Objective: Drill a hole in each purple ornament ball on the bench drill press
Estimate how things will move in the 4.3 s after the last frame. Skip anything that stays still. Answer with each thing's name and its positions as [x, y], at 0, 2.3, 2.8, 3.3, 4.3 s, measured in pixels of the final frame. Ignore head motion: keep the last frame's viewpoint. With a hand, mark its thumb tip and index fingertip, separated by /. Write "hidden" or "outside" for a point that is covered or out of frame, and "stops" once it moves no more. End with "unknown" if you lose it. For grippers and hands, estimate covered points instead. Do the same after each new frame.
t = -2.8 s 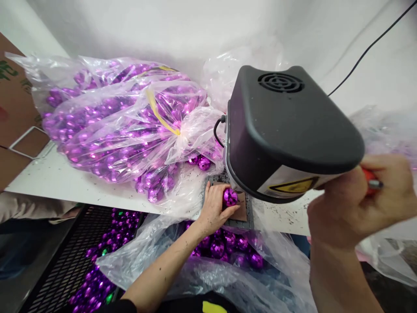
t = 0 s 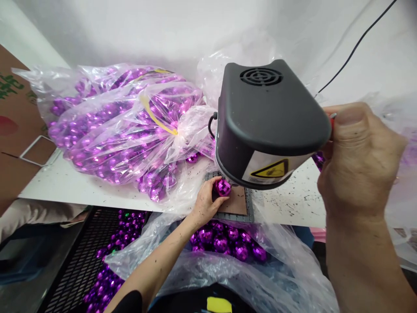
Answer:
red drill press feed handle: [332, 126] [316, 229] [338, 202] [366, 167] [349, 119]
purple ornament ball: [192, 157] [192, 157] [192, 157] [192, 157] [196, 174]
left hand: [227, 195]/[222, 180] [238, 200]/[235, 184] [238, 199]/[235, 184] [235, 198]/[231, 184] [203, 180]/[199, 165]
right hand: [344, 110]/[304, 115] [282, 201]/[281, 210] unknown

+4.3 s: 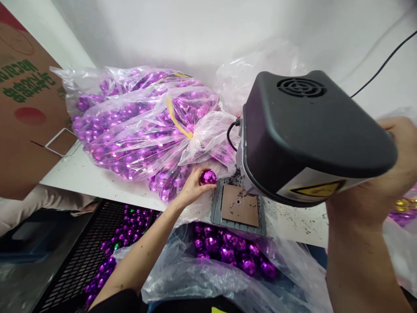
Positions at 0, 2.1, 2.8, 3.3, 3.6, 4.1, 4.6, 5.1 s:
red drill press feed handle: [390, 136] hidden [326, 239] [371, 224] [397, 181] [389, 154] [387, 139] [387, 142]
purple ornament ball: [208, 178] [243, 200] [243, 200] [242, 201] [215, 227] hidden hidden hidden
purple ornament ball: hidden [207, 169] [207, 169] [207, 169] [207, 169] [211, 167] [217, 184] [234, 197]
left hand: [215, 185]/[212, 169] [250, 210]/[247, 193] [250, 209]/[249, 194] [248, 208]/[244, 193] [223, 238]/[223, 209] [216, 162]/[214, 162] [215, 177]/[221, 181] [238, 201]/[235, 188]

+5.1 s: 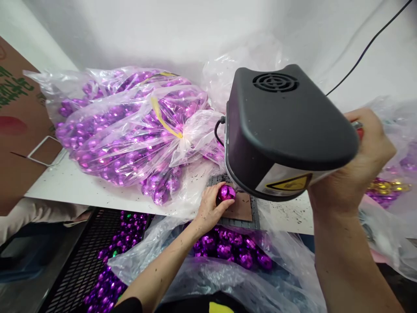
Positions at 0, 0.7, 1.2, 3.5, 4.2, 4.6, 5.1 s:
red drill press feed handle: [358, 131] [369, 160] [323, 229] hidden [361, 131] [359, 132] [368, 155]
purple ornament ball: [227, 194] [235, 197] [235, 197] hidden hidden hidden hidden
purple ornament ball: hidden hidden hidden [200, 167] [220, 194] [231, 199] [235, 197]
left hand: [231, 198]/[227, 185] [241, 203]/[240, 190] [242, 204]/[240, 191] [205, 173]/[202, 161] [226, 199]/[221, 181] [236, 204]/[234, 188] [241, 203]/[239, 189]
right hand: [321, 117]/[320, 133] [331, 144]/[324, 146] [295, 209]/[297, 211] unknown

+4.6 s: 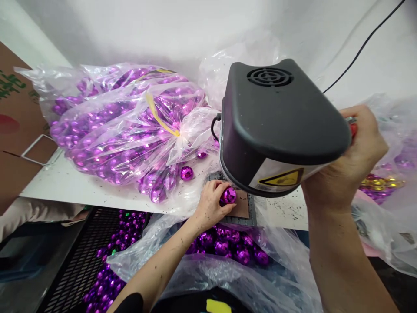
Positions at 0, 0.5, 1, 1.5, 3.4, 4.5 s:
red drill press feed handle: [352, 128] [361, 150] [319, 222] [309, 223] [350, 126] [349, 128]
purple ornament ball: [202, 154] [202, 154] [202, 154] [202, 154] [199, 169] [228, 191]
left hand: [233, 202]/[232, 186] [238, 201]/[237, 187] [239, 204]/[236, 188] [239, 204]/[236, 188] [204, 170]/[205, 162] [226, 192]/[224, 181]
right hand: [313, 116]/[312, 128] [323, 138]/[316, 140] [287, 204]/[296, 203] [286, 206]/[287, 208] [326, 117]/[315, 137] [343, 117]/[316, 137]

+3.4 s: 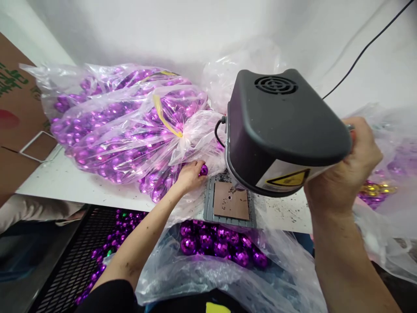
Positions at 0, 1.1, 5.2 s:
purple ornament ball: [203, 170] [232, 191] hidden
left hand: [205, 171]/[206, 163] [227, 193]/[225, 183] [233, 232]/[228, 220]
right hand: [329, 123]/[317, 141] [345, 124]/[318, 141] [235, 240]/[237, 230]

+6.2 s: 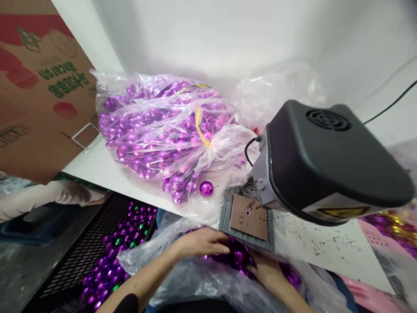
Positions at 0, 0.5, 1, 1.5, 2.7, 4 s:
purple ornament ball: [206, 188] [206, 188] [206, 188] [206, 188] [230, 206] [253, 211]

